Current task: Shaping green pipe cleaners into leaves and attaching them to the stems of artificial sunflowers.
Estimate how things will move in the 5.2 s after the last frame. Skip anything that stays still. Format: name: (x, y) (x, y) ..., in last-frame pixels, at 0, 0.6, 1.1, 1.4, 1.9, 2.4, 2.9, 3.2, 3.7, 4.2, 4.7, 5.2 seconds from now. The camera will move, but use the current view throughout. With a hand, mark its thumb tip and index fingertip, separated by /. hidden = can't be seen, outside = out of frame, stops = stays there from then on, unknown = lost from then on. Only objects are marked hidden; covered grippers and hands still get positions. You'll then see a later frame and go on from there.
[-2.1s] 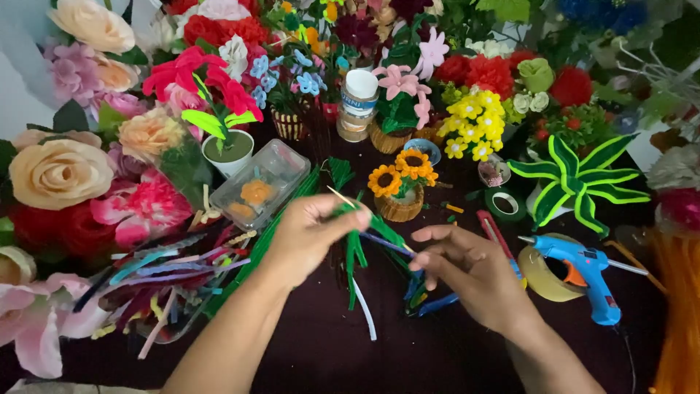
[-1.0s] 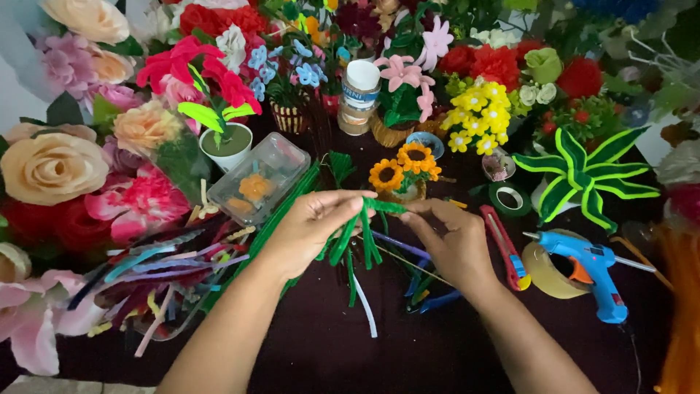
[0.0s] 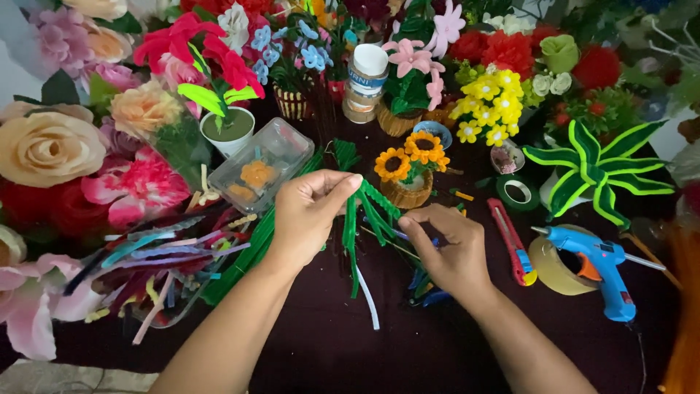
green pipe cleaner leaf: (362, 205) (356, 198) (351, 196) (349, 194) (351, 195) (366, 208) (380, 212) (381, 214) (385, 212) (389, 216) (374, 207) (384, 224)
left hand: (354, 181)/(356, 180) (342, 172)/(344, 170) (333, 167)/(338, 166) (332, 162)/(336, 161) (334, 165)/(337, 161) (367, 183)/(368, 175) (372, 208)/(379, 181) (374, 212)/(378, 183) (385, 221)/(386, 190) (386, 215)/(390, 202) (372, 200)/(374, 187) (386, 214)/(390, 200)
right hand: (400, 214)/(399, 219) (404, 217)/(400, 229) (403, 219)/(397, 229) (404, 221)/(398, 228) (403, 220)/(398, 228) (379, 241)/(398, 214) (400, 217)/(397, 210) (398, 219)/(396, 210) (393, 228)/(391, 220) (390, 223)/(387, 225) (408, 213)/(414, 209) (391, 221)/(392, 212)

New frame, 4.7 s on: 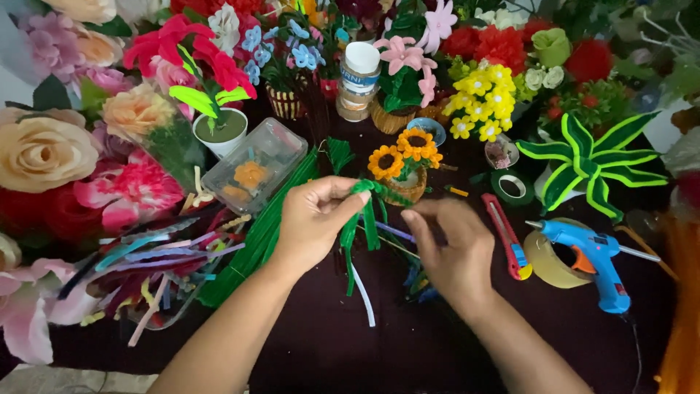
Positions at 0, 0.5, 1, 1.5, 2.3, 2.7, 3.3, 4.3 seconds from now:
green pipe cleaner leaf: (366, 206) (377, 223) (378, 220) (380, 218) (379, 228) (388, 212) (397, 213) (403, 203)
left hand: (365, 199)/(366, 186) (379, 213)/(383, 199) (383, 206)/(383, 182) (384, 205)/(387, 185) (380, 207)/(378, 197) (378, 205)/(378, 182) (379, 213)/(383, 203) (399, 228)/(400, 218)
right hand: (400, 211)/(407, 208) (384, 220)/(385, 211) (379, 224)/(387, 205) (380, 226)/(385, 222) (372, 224)/(379, 226) (393, 216)/(397, 216) (404, 214)/(408, 203) (402, 213)/(406, 216)

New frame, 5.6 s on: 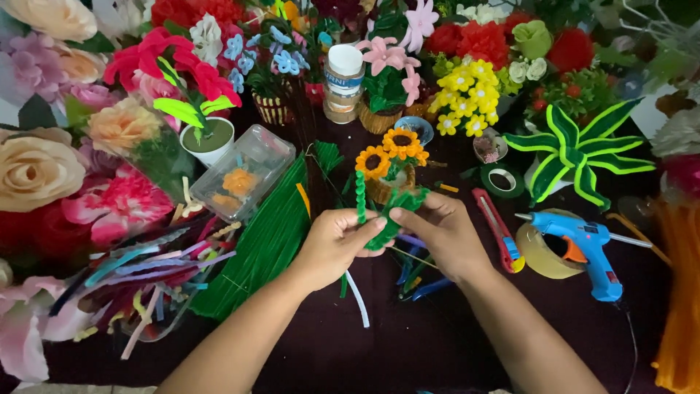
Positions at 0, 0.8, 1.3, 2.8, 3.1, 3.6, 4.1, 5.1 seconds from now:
green pipe cleaner leaf: (385, 214) (381, 240) (384, 230) (376, 224) (375, 221) (372, 215) (365, 212) (369, 237)
left hand: (384, 225)/(393, 218) (388, 257)/(394, 277) (381, 237)/(393, 249) (373, 240)/(363, 256) (373, 235)/(348, 250) (363, 229)/(352, 245) (360, 208)/(373, 196) (379, 254)/(378, 268)
right hand: (386, 212)/(385, 205) (373, 239)/(370, 232) (380, 222)/(380, 217) (379, 226)/(378, 202) (381, 225)/(382, 200) (380, 225)/(381, 211) (383, 217)/(382, 219) (378, 240)/(372, 213)

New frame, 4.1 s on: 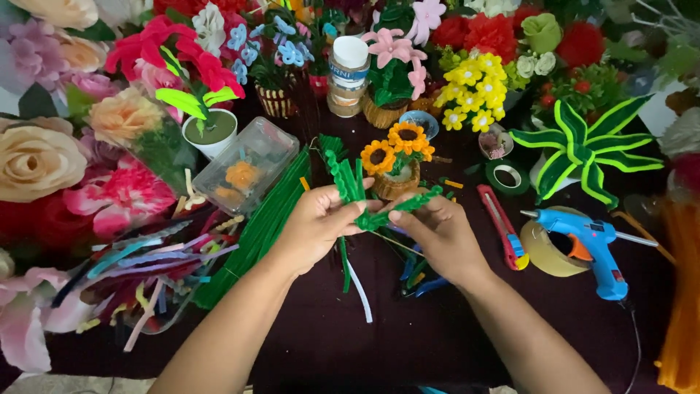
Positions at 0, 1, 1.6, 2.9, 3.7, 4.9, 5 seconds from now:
green pipe cleaner leaf: (370, 208) (373, 233) (365, 270) (382, 199) (378, 183) stops
left hand: (365, 203)/(378, 191) (384, 250)/(381, 264) (376, 285)/(369, 297) (352, 202)/(359, 193) (360, 183)/(364, 168) (348, 180)/(352, 172) (350, 182)/(354, 171)
right hand: (388, 213)/(387, 215) (382, 236)/(376, 209) (389, 266)/(367, 237) (413, 201)/(417, 190) (409, 195)/(412, 185) stops

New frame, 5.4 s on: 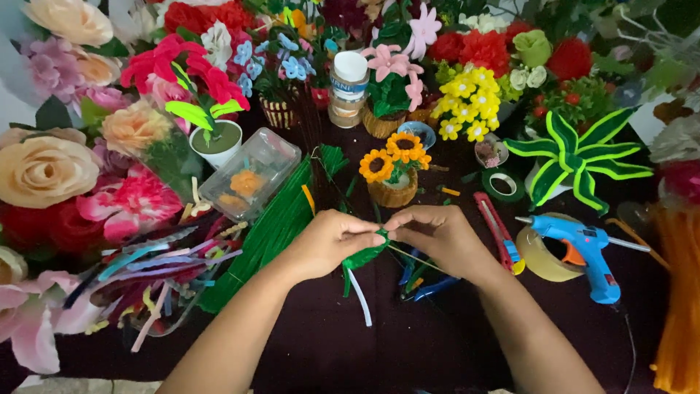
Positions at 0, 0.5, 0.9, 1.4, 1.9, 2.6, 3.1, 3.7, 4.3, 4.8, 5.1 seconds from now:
green pipe cleaner leaf: (367, 250) (363, 261) (365, 251) (364, 252) (370, 254) (366, 254) (351, 283) (357, 255) (378, 179) (394, 164) (379, 163)
left hand: (378, 240)/(389, 229) (384, 250)/(385, 262) (384, 234)/(388, 238) (382, 238)/(389, 236) (386, 241)/(391, 243) (385, 237)/(387, 244) (382, 272)/(381, 281) (379, 236)/(389, 252) (390, 209)/(391, 194) (420, 192)/(421, 189) (398, 187)/(403, 192)
right hand: (390, 236)/(385, 229) (382, 247)/(379, 220) (386, 229)/(382, 223) (388, 221)/(387, 224) (391, 216)/(386, 216) (384, 226)/(376, 221) (388, 264)/(366, 254) (392, 242)/(380, 239) (408, 205)/(413, 196) (409, 201)/(412, 192) (391, 208)/(396, 194)

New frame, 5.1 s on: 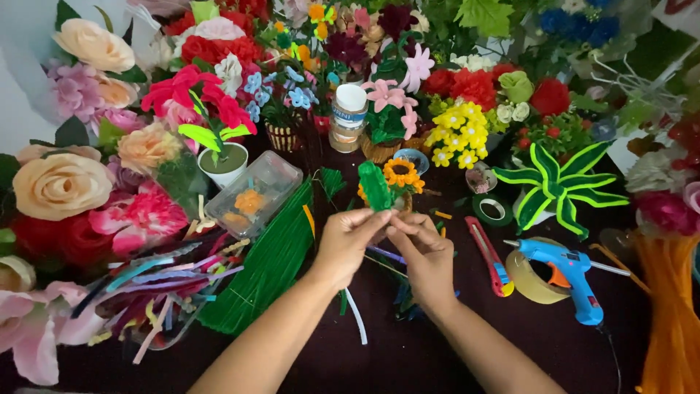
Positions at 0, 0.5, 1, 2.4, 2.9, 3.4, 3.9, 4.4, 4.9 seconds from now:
green pipe cleaner leaf: (375, 187) (378, 229) (375, 246) (375, 254) (377, 254) (381, 232) (394, 222) (397, 216) (400, 218)
left hand: (393, 209)/(397, 214) (365, 249)/(362, 271) (356, 265)/(350, 284) (350, 269)/(346, 289) (351, 272)/(351, 289) (363, 252)/(362, 269) (373, 237)/(374, 235) (376, 232)/(372, 232) (384, 239)/(375, 237)
right hand: (386, 229)/(391, 216) (406, 210)/(389, 197) (397, 226)/(394, 225) (398, 231)/(403, 233) (403, 233)/(410, 240) (389, 202)/(381, 214) (406, 191)/(389, 209) (422, 187)/(387, 202) (399, 201)/(391, 216)

